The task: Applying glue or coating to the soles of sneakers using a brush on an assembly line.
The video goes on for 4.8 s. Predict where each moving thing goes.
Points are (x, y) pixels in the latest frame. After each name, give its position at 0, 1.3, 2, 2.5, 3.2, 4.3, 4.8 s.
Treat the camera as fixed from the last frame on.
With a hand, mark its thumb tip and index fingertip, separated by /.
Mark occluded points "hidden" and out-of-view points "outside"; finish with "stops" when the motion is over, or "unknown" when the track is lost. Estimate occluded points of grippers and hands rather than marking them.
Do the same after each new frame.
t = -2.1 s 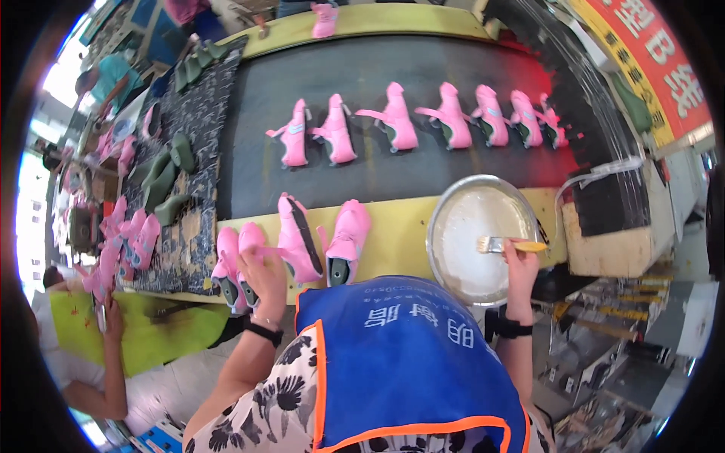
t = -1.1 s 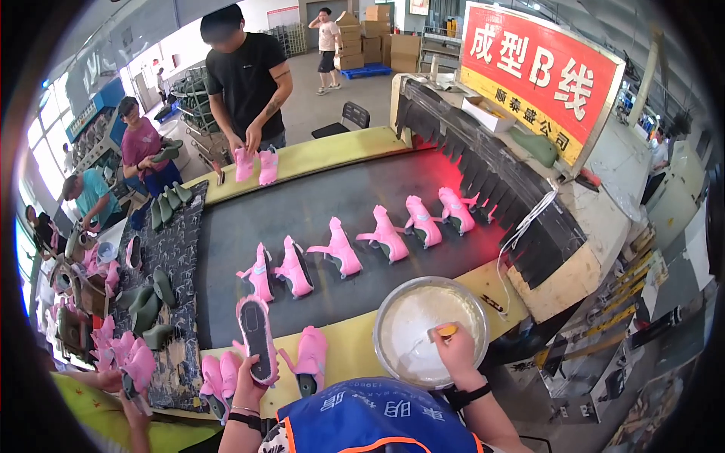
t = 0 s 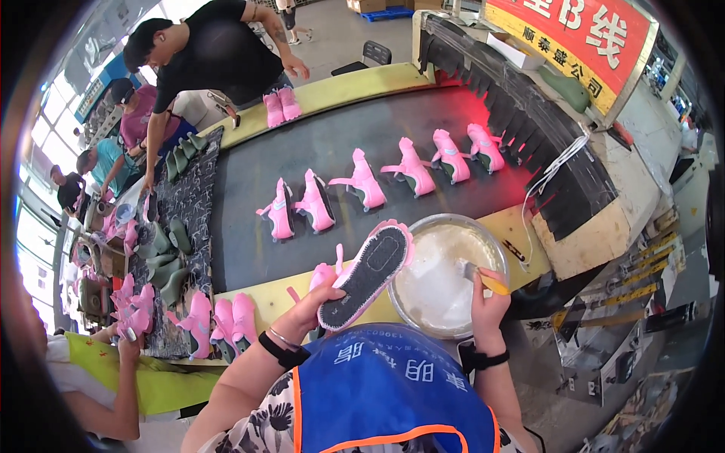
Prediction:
yellow-handled glue brush: (485, 279) (445, 280) (465, 267) (460, 271) (460, 260) (447, 254) (422, 278)
pink sneaker with strap: (366, 275) (381, 298) (377, 296) (378, 288) (383, 282) (376, 281) (365, 276)
left hand: (342, 293)/(353, 272) (360, 291)/(374, 294) (353, 295)/(369, 287) (354, 297)/(364, 276) (358, 294)/(364, 269) (349, 299)/(353, 267) (338, 292)/(347, 269)
right hand: (471, 278)/(476, 274) (442, 283)/(442, 274) (450, 267)/(455, 266) (447, 267)/(452, 271) (452, 255)/(459, 266) (433, 254)/(438, 261) (406, 271)/(416, 283)

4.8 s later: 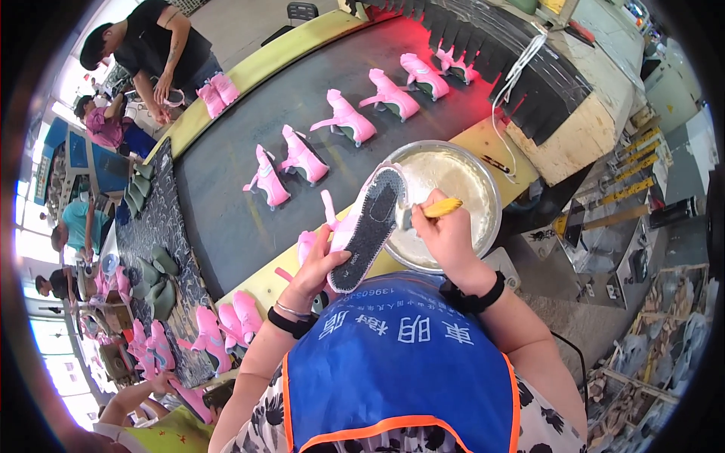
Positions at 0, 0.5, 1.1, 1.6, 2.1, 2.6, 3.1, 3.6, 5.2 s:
yellow-handled glue brush: (431, 212) (432, 197) (447, 207) (447, 208) (447, 209) (447, 210) (454, 207) hidden (450, 213)
pink sneaker with strap: (367, 228) (266, 235) (259, 203) (262, 183) stops
left hand: (345, 254)/(345, 225) (247, 246)/(261, 239) (250, 209)/(231, 208) (107, 426)/(117, 444) outside outside outside outside unknown
right hand: (411, 210)/(425, 219) (428, 190)/(434, 197) (445, 200)/(449, 207) (430, 184)/(437, 188) (459, 196)/(465, 201) (447, 202)/(452, 210) (438, 201)/(445, 209) (448, 208)/(453, 225) (441, 207)/(444, 213)

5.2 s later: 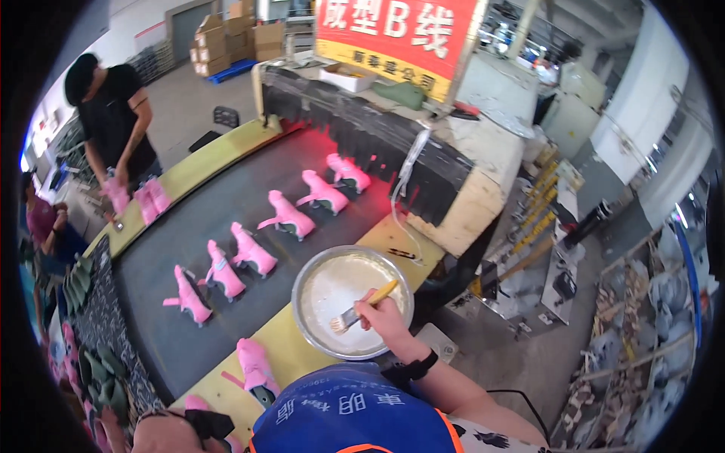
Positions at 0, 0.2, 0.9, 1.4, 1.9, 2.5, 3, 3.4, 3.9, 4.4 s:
pink sneaker with strap: (257, 369) (257, 369) (257, 369) (257, 369) (257, 369) (257, 369) (257, 369) (257, 369) (261, 365) (238, 369)
right hand: (356, 303)/(360, 307) (354, 304)/(358, 307) (352, 303)/(357, 308) (351, 303)/(356, 308) (348, 302)/(352, 307) (359, 305)/(364, 308) (356, 303)/(362, 306) (374, 295)/(377, 302) (358, 290)/(362, 295) (350, 308)/(355, 303)

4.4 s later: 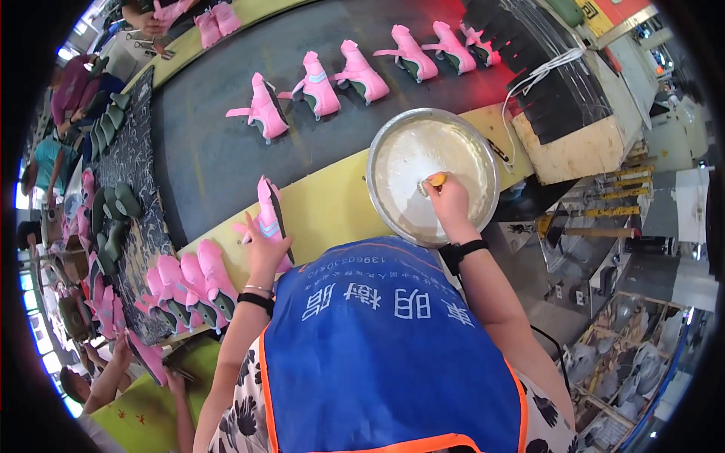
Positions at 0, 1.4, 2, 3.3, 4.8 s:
yellow-handled glue brush: (433, 182) (459, 188) (463, 175) (467, 163) (461, 160)
pink sneaker with strap: (270, 217) (397, 210) (387, 209) (381, 183) (374, 190)
left hand: (285, 237)/(243, 217) (383, 204)/(391, 198) (365, 206)/(376, 200) (363, 199)/(365, 159) (349, 203)/(364, 173)
right hand: (427, 183)/(434, 180) (455, 192)/(454, 185) (453, 174)/(459, 172) (452, 158)/(459, 168) (448, 157)/(456, 156)

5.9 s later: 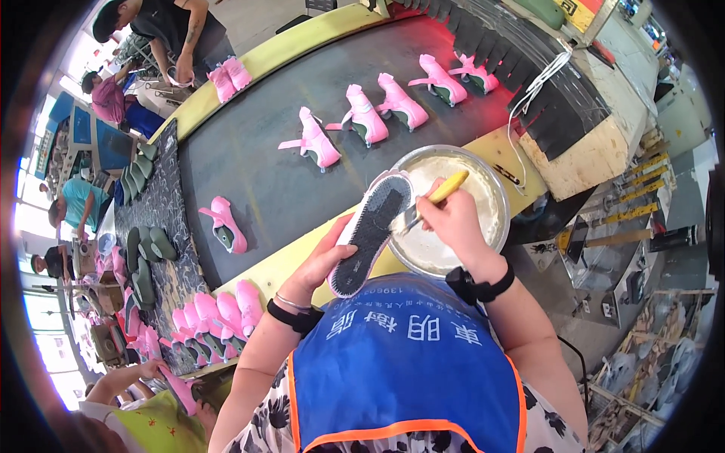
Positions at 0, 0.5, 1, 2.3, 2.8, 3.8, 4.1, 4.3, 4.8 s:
yellow-handled glue brush: (432, 199) (414, 171) (486, 199) (447, 203) (452, 214) (445, 232) (444, 236) (455, 228) (460, 224)
pink sneaker with strap: (370, 232) (330, 225) (272, 170) (291, 157) stops
pink sneaker with strap: (227, 224) (227, 224) (227, 224) (261, 241) (282, 266) (384, 259) (402, 263) stops
left hand: (354, 245)/(363, 213) (317, 236)/(332, 220) (284, 177)/(261, 172) (272, 261)/(280, 261) (291, 288)/(263, 281) (357, 257)/(373, 243) (371, 259)/(388, 251) stops
right hand: (418, 199)/(426, 206) (404, 168)/(410, 169) (480, 193)/(483, 200) (441, 196)/(445, 203) (442, 214)/(451, 215) (437, 236)/(439, 226) (444, 243)/(442, 236) (453, 234)/(452, 226) (450, 225)/(452, 219)

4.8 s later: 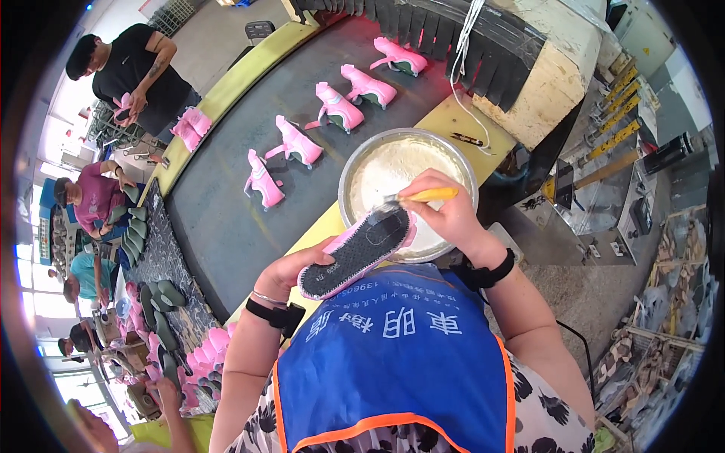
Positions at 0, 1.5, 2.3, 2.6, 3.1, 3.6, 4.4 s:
yellow-handled glue brush: (419, 197) (415, 198) (397, 213) (399, 175) (382, 203) (427, 174) (383, 162)
pink sneaker with strap: (356, 250) (345, 226) (337, 226) (336, 231) (286, 233) (238, 209) (228, 209)
left hand: (333, 258)/(360, 243) (335, 253)/(336, 216) (332, 251)/(330, 211) (332, 256)/(330, 211) (299, 255)/(310, 236) (259, 214)/(238, 216) (272, 336)/(253, 341)
right hand: (409, 201)/(409, 194) (402, 193)/(412, 198) (380, 212)/(392, 217) (385, 175)/(397, 178) (370, 206)/(380, 209) (419, 171)/(427, 175) (376, 158)/(382, 162)

